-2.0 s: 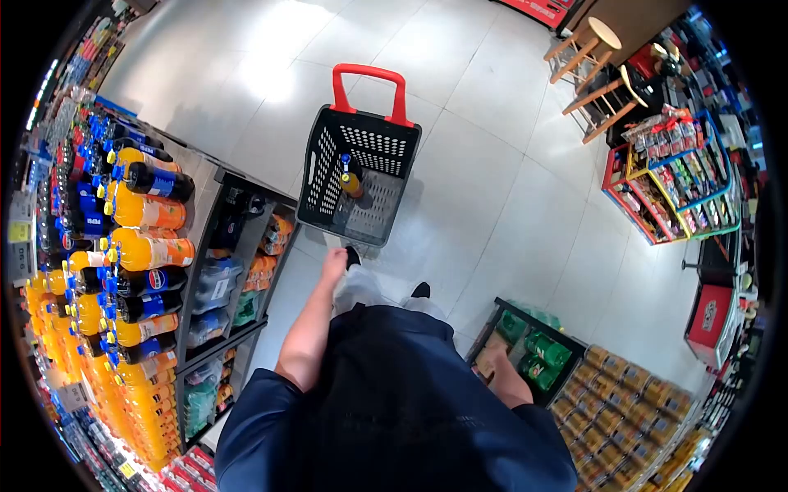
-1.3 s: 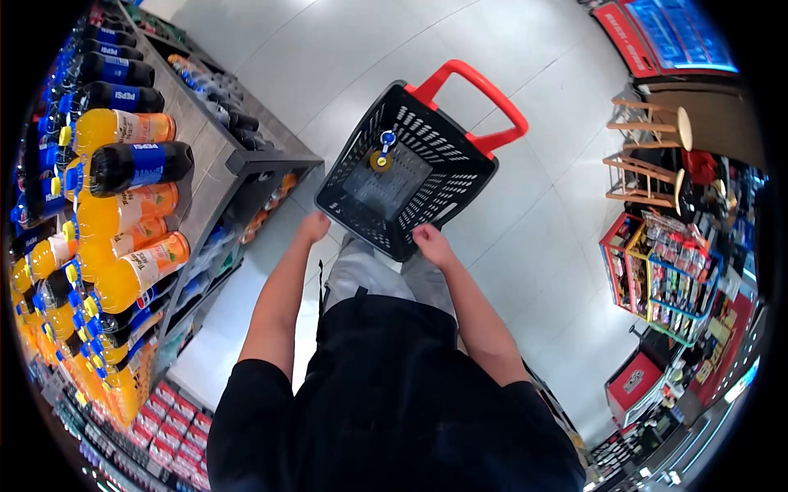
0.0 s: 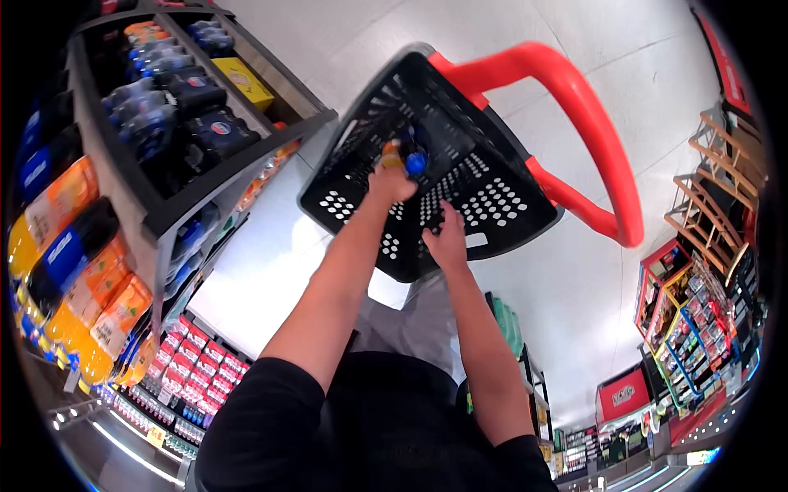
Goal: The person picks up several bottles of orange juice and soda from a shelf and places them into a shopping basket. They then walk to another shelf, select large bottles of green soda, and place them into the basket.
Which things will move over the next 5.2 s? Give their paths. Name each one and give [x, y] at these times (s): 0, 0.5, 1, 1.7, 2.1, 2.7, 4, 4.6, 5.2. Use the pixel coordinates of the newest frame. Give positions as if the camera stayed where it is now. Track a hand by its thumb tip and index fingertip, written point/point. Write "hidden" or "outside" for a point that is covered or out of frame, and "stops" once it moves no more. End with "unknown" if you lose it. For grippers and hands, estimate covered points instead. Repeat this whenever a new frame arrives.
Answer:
orange juice and cola twin pack: [404, 157] [366, 299] [324, 379] [254, 377] [221, 389] [105, 428] [92, 300] stops
left hand: [412, 185]/[402, 177] [364, 362]/[364, 347] [339, 432]/[329, 419] [263, 406]/[264, 397] [224, 412]/[224, 408] [105, 462]/[109, 457] [195, 313]/[200, 310] [252, 301]/[255, 301] [263, 317]/[262, 316]
right hand: [426, 232]/[444, 204] [377, 346]/[374, 333] [343, 424]/[326, 422] [266, 405]/[249, 399] [227, 416]/[211, 408] [115, 461]/[98, 460] [75, 296]/[60, 275] [320, 302]/[322, 280] [371, 368]/[387, 362]

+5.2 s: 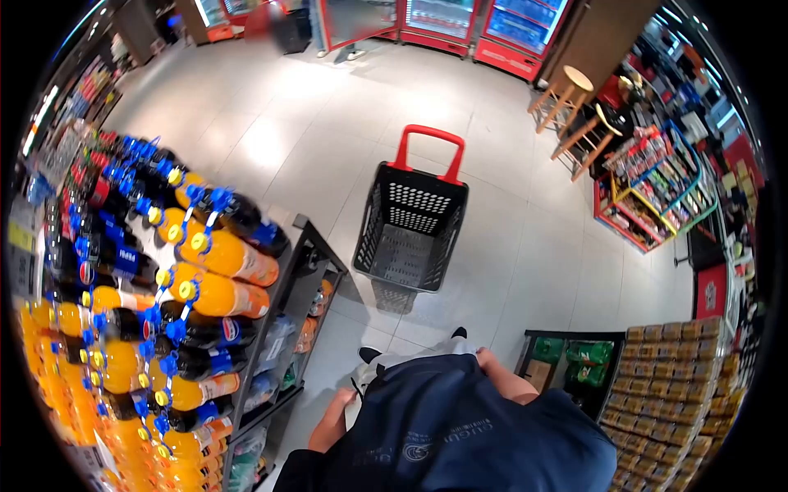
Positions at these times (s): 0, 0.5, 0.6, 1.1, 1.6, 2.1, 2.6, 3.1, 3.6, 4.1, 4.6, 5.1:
black shopping basket with red handle: [410, 226] [410, 226] [410, 226] [410, 226] [426, 212] [411, 202] [417, 187] [408, 182] [412, 168] [384, 153] [348, 142] [309, 129]
left hand: [355, 395]/[353, 399] [456, 330]/[447, 330] [490, 313]/[482, 313] [476, 268]/[471, 272] [428, 127]/[427, 131] [434, 127]/[428, 128] [437, 121]/[432, 127] [430, 122]/[425, 128] [402, 108]/[401, 114] [371, 122]/[371, 131] [338, 117]/[338, 120] [285, 109]/[287, 113]
right hand: [466, 356]/[476, 354] [536, 346]/[534, 349] [548, 343]/[546, 347] [529, 369]/[527, 373] [556, 239]/[554, 241] [525, 167]/[524, 169] [528, 141]/[528, 144] [486, 115]/[488, 118] [410, 81]/[410, 83] [365, 62]/[368, 64] [342, 61]/[343, 63] [282, 62]/[284, 63]

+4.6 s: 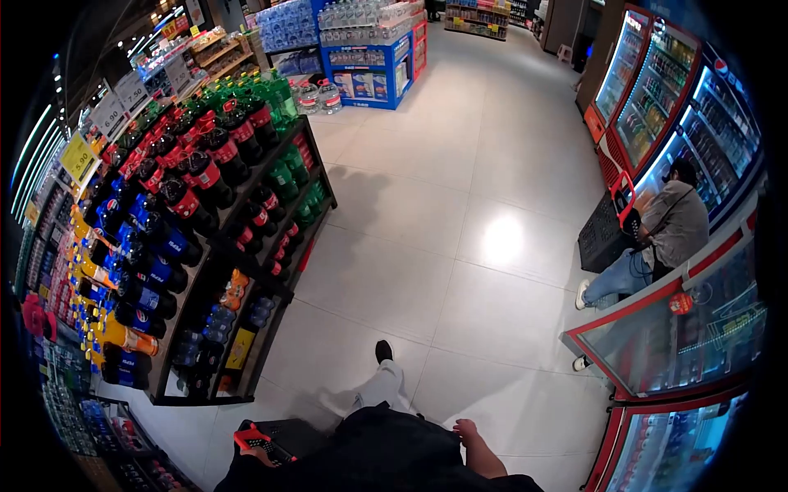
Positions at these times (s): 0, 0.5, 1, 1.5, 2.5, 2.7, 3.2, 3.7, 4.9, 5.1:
black shopping basket with red handle: [281, 440] [292, 407] [312, 326] [340, 282] [350, 205] [353, 193] [363, 166] [354, 145] [345, 128] [347, 138]
left hand: [251, 446]/[244, 446] [275, 381]/[266, 385] [305, 283]/[293, 283] [354, 205]/[344, 208] [355, 142]/[349, 148] [366, 134]/[360, 139] [359, 110]/[355, 117] [333, 98]/[333, 103] [337, 74]/[337, 78] [368, 83]/[368, 86]
right hand: [454, 423]/[454, 422] [458, 313]/[455, 318] [468, 240]/[469, 242] [469, 185]/[469, 189] [427, 120]/[429, 123] [421, 103]/[422, 106] [381, 83]/[382, 85] [338, 86]/[339, 87] [318, 97]/[319, 98] [323, 97]/[323, 98]

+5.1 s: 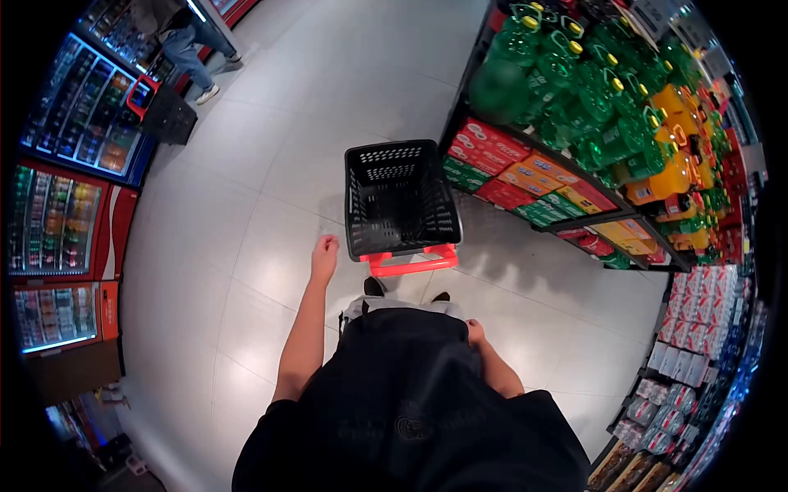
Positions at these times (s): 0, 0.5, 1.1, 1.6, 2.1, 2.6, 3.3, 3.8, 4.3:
left hand: [336, 244]/[337, 244] [339, 366]/[339, 367] [238, 318]/[241, 318] [256, 285]/[258, 289] [254, 199]/[254, 201] [260, 136]/[260, 140] [341, 66]/[341, 71] [351, 64]/[349, 67] [511, 2]/[524, 11]
right hand: [462, 321]/[462, 324] [435, 277]/[437, 278] [354, 282]/[363, 282] [303, 233]/[306, 232] [352, 189]/[356, 194] [342, 234]/[346, 240] [340, 127]/[339, 135] [383, 139]/[386, 146] [492, 97]/[506, 101]

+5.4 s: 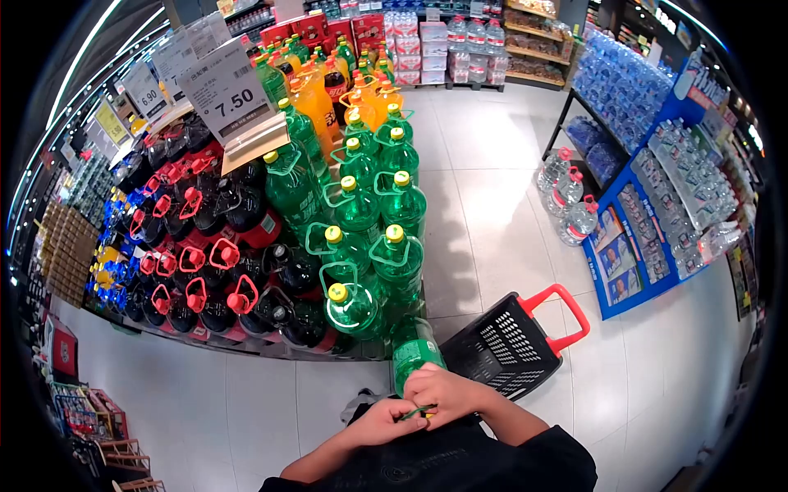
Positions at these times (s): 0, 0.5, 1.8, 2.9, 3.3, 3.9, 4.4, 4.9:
large green soda bottle with yellow cap: [416, 359] [394, 401] [512, 469] [475, 392] [475, 388] [464, 389] stops
left hand: [420, 422]/[420, 427] [396, 484]/[385, 475] outside [490, 413]/[485, 407] [484, 403]/[481, 397] [475, 398]/[471, 395] [465, 388]/[461, 385] [449, 376]/[446, 376]
right hand: [425, 425]/[426, 412] [392, 473]/[392, 466] [507, 491]/[510, 484] [491, 410]/[486, 404] [491, 403]/[486, 400] [481, 402]/[475, 395] [489, 389]/[486, 385] [485, 397]/[484, 395]

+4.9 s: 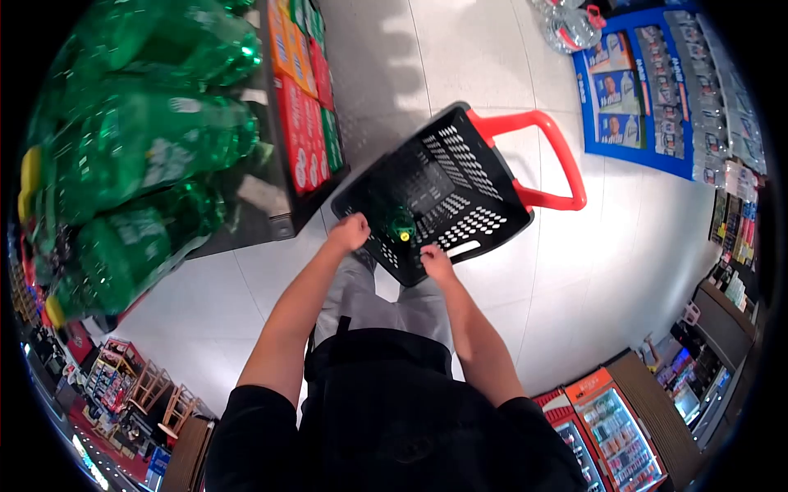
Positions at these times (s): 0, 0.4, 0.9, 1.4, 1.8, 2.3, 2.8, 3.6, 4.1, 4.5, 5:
large green soda bottle with yellow cap: [138, 250] [138, 250] [138, 250] [138, 250] [138, 250] [138, 250] [87, 277] [111, 314] [138, 356] [153, 415] [311, 462]
left hand: [366, 229]/[362, 228] [328, 291]/[323, 287] [356, 344]/[342, 333] [316, 341]/[316, 335] [255, 344]/[258, 345] [230, 338]/[236, 334] unknown
right hand: [421, 256]/[421, 251] [395, 298]/[393, 290] [484, 352]/[483, 351] [421, 320]/[423, 321] [275, 317]/[274, 308] [255, 305]/[254, 294] unknown

